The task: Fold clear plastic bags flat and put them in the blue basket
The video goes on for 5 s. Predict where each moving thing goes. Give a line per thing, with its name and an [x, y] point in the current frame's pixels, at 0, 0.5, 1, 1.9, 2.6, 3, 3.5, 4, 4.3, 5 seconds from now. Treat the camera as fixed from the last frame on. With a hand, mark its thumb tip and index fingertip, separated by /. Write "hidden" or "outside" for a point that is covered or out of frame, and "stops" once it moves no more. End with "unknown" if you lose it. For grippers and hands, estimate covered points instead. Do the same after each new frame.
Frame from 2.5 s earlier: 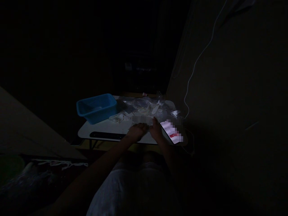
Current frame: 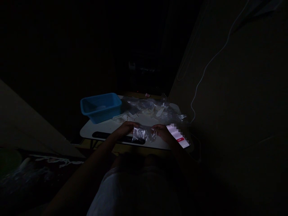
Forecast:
right hand: [153, 129]/[153, 127] [155, 125]/[156, 122] unknown

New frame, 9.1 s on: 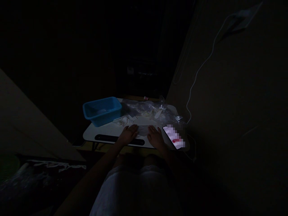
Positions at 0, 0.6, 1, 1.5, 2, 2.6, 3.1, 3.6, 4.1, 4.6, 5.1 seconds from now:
right hand: [149, 134]/[147, 127] [144, 133]/[144, 126] [138, 133]/[139, 127] [148, 131]/[150, 125] [149, 131]/[152, 125] [150, 132]/[149, 129] [151, 133]/[149, 130] [151, 132]/[149, 129] [152, 132]/[150, 128] stops

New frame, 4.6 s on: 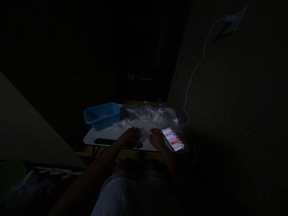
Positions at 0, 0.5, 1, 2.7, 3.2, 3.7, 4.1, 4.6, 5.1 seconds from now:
left hand: [138, 136]/[138, 133] [139, 130]/[137, 131] [140, 127]/[139, 125] [138, 131]/[140, 130] [136, 132]/[140, 128] [138, 136]/[139, 129] stops
right hand: [151, 135]/[149, 131] [152, 134]/[150, 129] [144, 129]/[145, 130] [147, 128]/[145, 128] [146, 130]/[145, 128] [152, 129]/[151, 124] [139, 136]/[138, 130] [141, 134]/[143, 128] [140, 136]/[141, 129]

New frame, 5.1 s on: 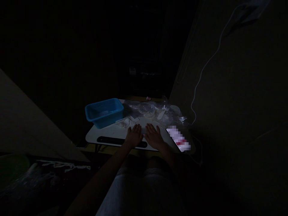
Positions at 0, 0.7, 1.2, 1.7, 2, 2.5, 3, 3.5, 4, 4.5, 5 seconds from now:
right hand: [144, 134]/[145, 126] [145, 134]/[147, 126] [145, 134]/[152, 125] [145, 134]/[152, 126] [145, 135]/[147, 127] [146, 133]/[153, 126] [150, 129]/[149, 123] [148, 130]/[147, 130] [147, 130]/[146, 129] [148, 130]/[147, 130] [151, 132]/[148, 131]

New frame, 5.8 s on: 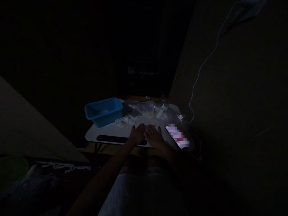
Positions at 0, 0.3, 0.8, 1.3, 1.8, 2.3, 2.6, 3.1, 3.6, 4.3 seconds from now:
right hand: [145, 133]/[147, 127] [149, 131]/[153, 125] [148, 132]/[153, 125] [147, 131]/[153, 125] [146, 132]/[149, 126] [147, 133]/[149, 125] [147, 133]/[151, 126] [147, 134]/[152, 126] [147, 134]/[155, 126] [147, 135]/[152, 126]

